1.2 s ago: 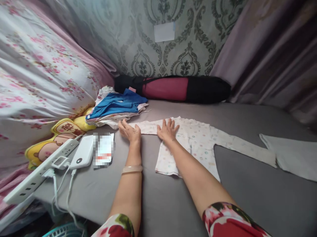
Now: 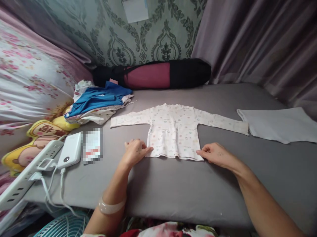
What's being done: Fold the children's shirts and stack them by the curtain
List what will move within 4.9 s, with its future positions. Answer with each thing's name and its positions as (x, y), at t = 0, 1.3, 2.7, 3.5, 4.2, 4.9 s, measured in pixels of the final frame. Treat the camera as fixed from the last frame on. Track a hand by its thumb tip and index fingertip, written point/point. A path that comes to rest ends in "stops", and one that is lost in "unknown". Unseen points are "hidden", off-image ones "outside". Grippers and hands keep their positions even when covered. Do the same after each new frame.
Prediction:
left hand: (152, 147)/(145, 152) (150, 135)/(146, 140) (186, 138)/(173, 126) (177, 132)/(164, 122) (177, 133)/(162, 121) (192, 153)/(185, 130)
right hand: (197, 151)/(204, 158) (200, 150)/(209, 155) (181, 107)/(179, 105) (165, 106)/(163, 104) (166, 109)/(164, 103) (186, 119)/(188, 112)

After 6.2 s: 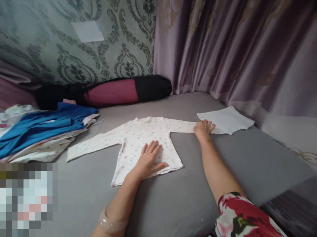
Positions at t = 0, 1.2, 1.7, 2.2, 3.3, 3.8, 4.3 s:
left hand: (168, 165)/(162, 146) (169, 131)/(165, 121) (171, 133)/(166, 119) (156, 125)/(153, 120) (135, 133)/(137, 127) (130, 131)/(133, 122) (141, 133)/(143, 124)
right hand: (200, 126)/(199, 125) (193, 107)/(194, 108) (184, 104)/(184, 110) unknown

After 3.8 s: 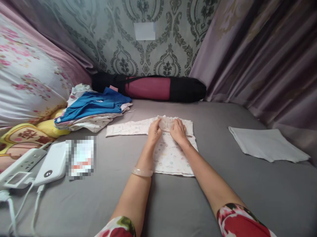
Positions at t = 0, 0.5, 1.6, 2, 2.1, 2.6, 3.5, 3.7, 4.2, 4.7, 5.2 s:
left hand: (158, 127)/(162, 118) (168, 131)/(171, 123) (168, 134)/(165, 128) (168, 145)/(162, 136) (168, 147)/(162, 138) (169, 148)/(162, 138) (163, 146)/(159, 137) (160, 142)/(159, 136) (134, 133)/(134, 129) (125, 134)/(124, 130) (118, 135)/(113, 133)
right hand: (173, 126)/(172, 120) (168, 131)/(170, 121) (182, 128)/(189, 123) (178, 126)/(183, 121) (174, 125)/(179, 120) (170, 123)/(177, 119) (156, 123)/(159, 118) (156, 123)/(159, 118) (150, 124)/(151, 118) (148, 126)/(149, 120) (147, 126)/(149, 120)

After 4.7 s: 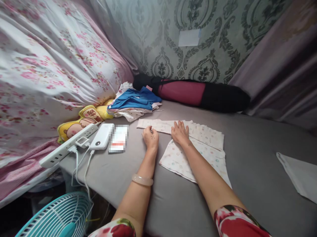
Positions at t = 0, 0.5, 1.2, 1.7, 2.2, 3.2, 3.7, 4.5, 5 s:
left hand: (152, 130)/(152, 126) (146, 129)/(143, 126) (146, 126)/(142, 123) (148, 120)/(146, 117) (147, 110)/(146, 108) (189, 121)/(187, 114) (205, 140)/(205, 134) (182, 133)/(183, 126) (187, 133)/(186, 128)
right hand: (173, 127)/(175, 122) (173, 127)/(174, 122) (173, 127)/(175, 122) (173, 127)/(175, 122) (176, 127)/(176, 122) (201, 126)/(195, 123) (210, 132)/(201, 129) (207, 133)/(208, 130) (210, 136)/(213, 133)

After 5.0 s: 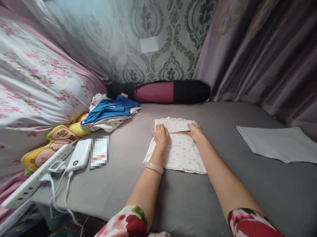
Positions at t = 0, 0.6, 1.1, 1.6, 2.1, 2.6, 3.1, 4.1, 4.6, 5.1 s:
left hand: (165, 129)/(164, 125) (168, 130)/(166, 125) (169, 127)/(169, 122) (168, 126)/(166, 122) (167, 124)/(162, 120) (166, 124)/(161, 120) (175, 126)/(172, 120) (175, 127)/(174, 124) (169, 127)/(165, 122) (171, 134)/(168, 126)
right hand: (186, 126)/(187, 123) (191, 127)/(191, 123) (172, 128)/(170, 123) (171, 128)/(171, 123) (180, 126)/(183, 121) (184, 125)/(187, 121) (179, 126)/(180, 120) (177, 128)/(175, 122) (183, 127)/(188, 122) (179, 133)/(179, 125)

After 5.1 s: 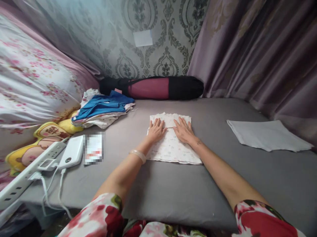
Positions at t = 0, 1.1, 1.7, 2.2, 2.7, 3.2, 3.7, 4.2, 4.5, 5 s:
white patterned long-sleeved children's shirt: (171, 138) (171, 138) (171, 138) (171, 138) (170, 137) (170, 135) (171, 134) (173, 146) (173, 146) (173, 139)
left hand: (167, 128)/(164, 121) (169, 153)/(167, 137) (164, 152)/(163, 138) (169, 166)/(170, 157) (169, 159)/(168, 160) (159, 156)/(160, 157) (146, 153)/(152, 150) (143, 165)/(150, 167) (146, 154)/(148, 156) (149, 132)/(150, 133)
right hand: (174, 128)/(174, 120) (172, 149)/(169, 138) (179, 147)/(177, 137) (179, 158)/(174, 156) (176, 162)/(175, 161) (191, 158)/(187, 159) (203, 157)/(192, 154) (212, 172)/(201, 175) (207, 162)/(200, 164) (198, 135)/(195, 134)

